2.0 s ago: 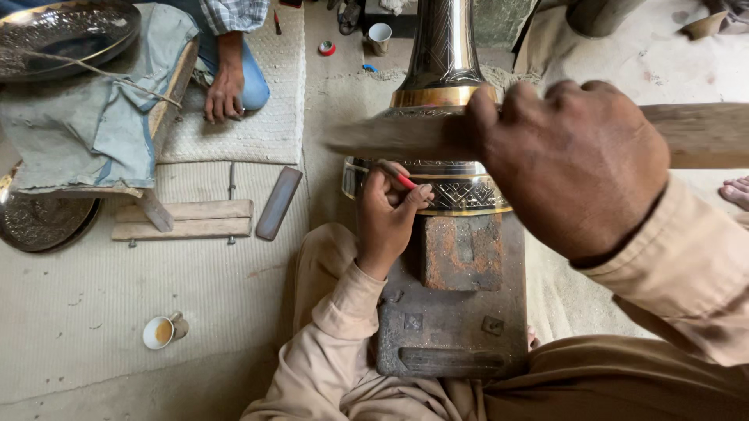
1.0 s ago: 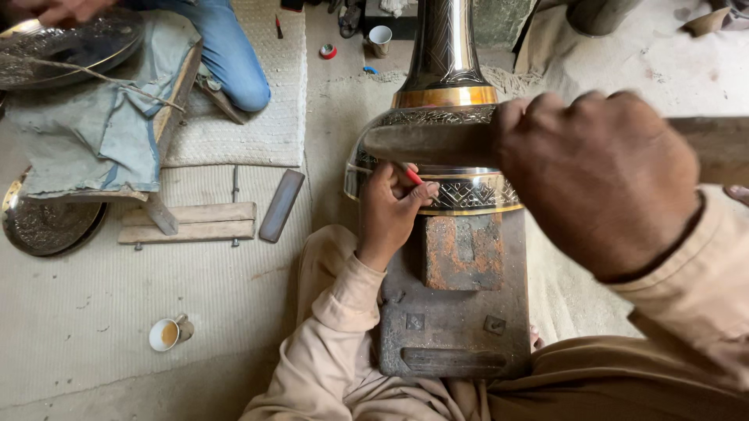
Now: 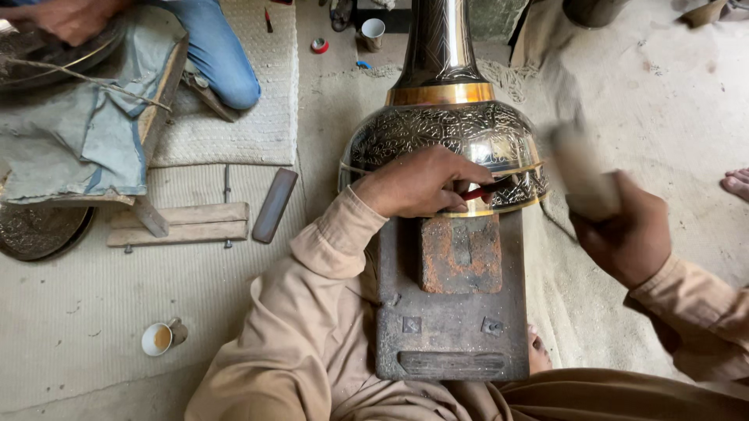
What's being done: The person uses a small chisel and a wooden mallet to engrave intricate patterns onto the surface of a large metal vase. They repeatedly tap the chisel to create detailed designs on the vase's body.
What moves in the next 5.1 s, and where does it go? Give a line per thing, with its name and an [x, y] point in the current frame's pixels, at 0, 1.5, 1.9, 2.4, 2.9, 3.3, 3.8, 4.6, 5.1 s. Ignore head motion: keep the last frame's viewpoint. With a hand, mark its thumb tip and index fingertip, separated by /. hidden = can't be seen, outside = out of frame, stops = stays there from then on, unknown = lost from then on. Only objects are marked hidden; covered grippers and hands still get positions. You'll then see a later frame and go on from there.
small chisel with red grip: [482, 191] [461, 164] [441, 161] [416, 174] [390, 183] [397, 195] [430, 189] [488, 179] [486, 171]
flat wooden mallet stick: [582, 164] [538, 130] [574, 143] [566, 139] [590, 141] [547, 153] [538, 182] [570, 174] [580, 150]
left hand: [469, 208]/[495, 183] [462, 191]/[468, 172] [451, 187]/[447, 170] [442, 186]/[425, 180] [419, 187]/[396, 177] [417, 189]/[395, 175] [418, 193]/[409, 185] [473, 204]/[505, 165] [473, 194]/[497, 167]
right hand: [570, 208]/[577, 190] [564, 151]/[532, 100] [574, 151]/[543, 99] [569, 136]/[514, 98] [573, 128]/[520, 102] [466, 173]/[412, 135] [441, 209]/[390, 169] [561, 222]/[581, 199] [582, 202]/[590, 178]

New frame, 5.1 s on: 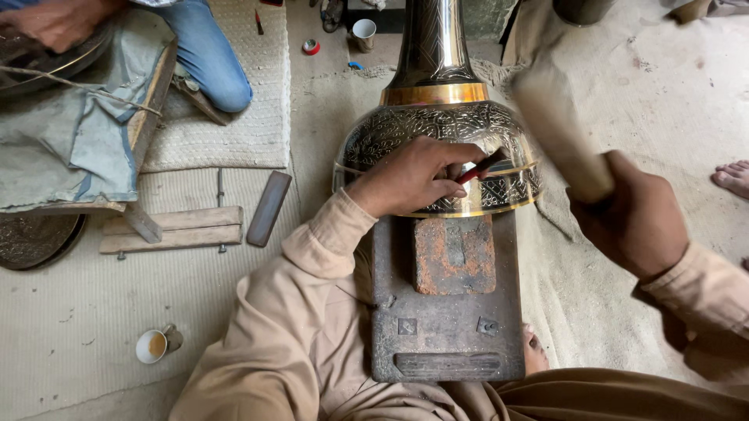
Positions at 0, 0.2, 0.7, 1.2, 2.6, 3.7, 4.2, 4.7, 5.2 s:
small chisel with red grip: [477, 168] [449, 157] [387, 174] [396, 175] [496, 214] [396, 175] [411, 178] [493, 188] [484, 177]
flat wooden mallet stick: [570, 146] [554, 124] [550, 130] [549, 139] [595, 220] [539, 130] [506, 142] [562, 169] [546, 161]
left hand: [465, 192]/[488, 164] [453, 183]/[461, 146] [417, 178]/[396, 174] [423, 179]/[403, 174] [469, 220]/[500, 216] [424, 181]/[402, 173] [436, 183]/[417, 173] [474, 210]/[511, 179] [469, 199]/[494, 169]
right hand: [573, 198]/[580, 174] [568, 167]/[573, 146] [533, 120]/[531, 116] [496, 132]/[515, 107] [581, 235]/[596, 217] [479, 148]/[425, 105] [527, 155]/[508, 94] [547, 213]/[568, 199] [562, 194]/[573, 176]

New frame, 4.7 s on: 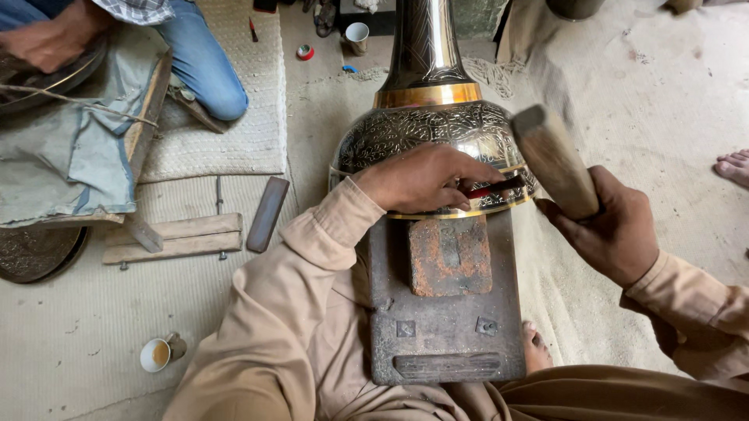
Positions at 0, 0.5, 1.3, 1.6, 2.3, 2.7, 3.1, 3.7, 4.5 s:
small chisel with red grip: [490, 188] [481, 177] [390, 189] [405, 176] [475, 174] [486, 200] [487, 217] [286, 157] [316, 171]
flat wooden mallet stick: [559, 167] [543, 159] [499, 131] [561, 135] [559, 163] [563, 201] [563, 228] [547, 248] [537, 234]
left hand: [472, 211]/[508, 179] [467, 200]/[490, 170] [422, 191]/[398, 185] [432, 186]/[413, 178] [465, 199]/[481, 181] [467, 219]/[496, 207] [472, 220]/[505, 220] [302, 163]/[308, 160] [321, 175]/[328, 164]
right hand: [546, 212]/[566, 198] [560, 193]/[571, 174] [501, 133]/[506, 117] [515, 125]/[521, 110] [587, 203]/[591, 177] [570, 232]/[582, 217] [570, 235]/[582, 220] [527, 251]/[546, 251] [526, 137]/[517, 129]

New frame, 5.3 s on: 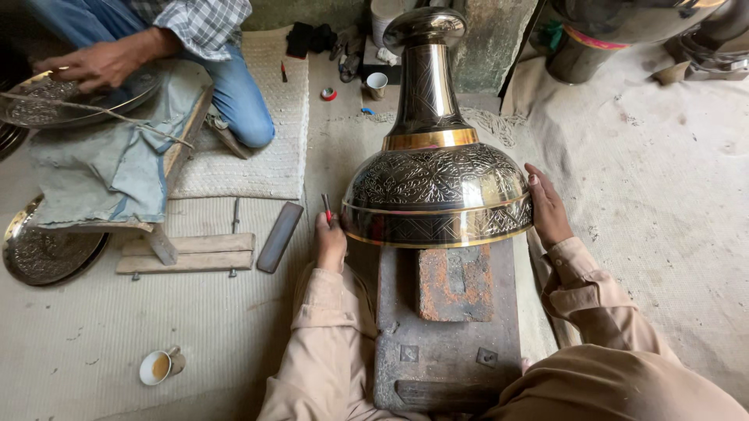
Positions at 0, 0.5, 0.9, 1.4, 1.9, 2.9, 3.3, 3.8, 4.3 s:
small chisel with red grip: [328, 212] [324, 200] [408, 198] [489, 221] [499, 244] [492, 239] [487, 231] [474, 220] [427, 213]
flat wooden mallet stick: [545, 284] [545, 284] [542, 282] [580, 257] [557, 269] [553, 267] [554, 251] [556, 236] [572, 156]
left hand: [333, 212]/[337, 218] [343, 206]/[338, 198] [429, 222]/[421, 195] [474, 243]/[510, 211] [474, 253]/[509, 246] [470, 251]/[502, 238] [469, 249]/[501, 230] [465, 235]/[487, 211] [452, 221]/[432, 209]
right hand: [535, 176]/[524, 162] [545, 231]/[548, 214] [533, 315]/[559, 291] [545, 297]/[549, 279] [540, 292]/[553, 294] [544, 295]/[551, 297] [554, 287]/[564, 290] [558, 283]/[569, 278] [591, 222]/[595, 181]

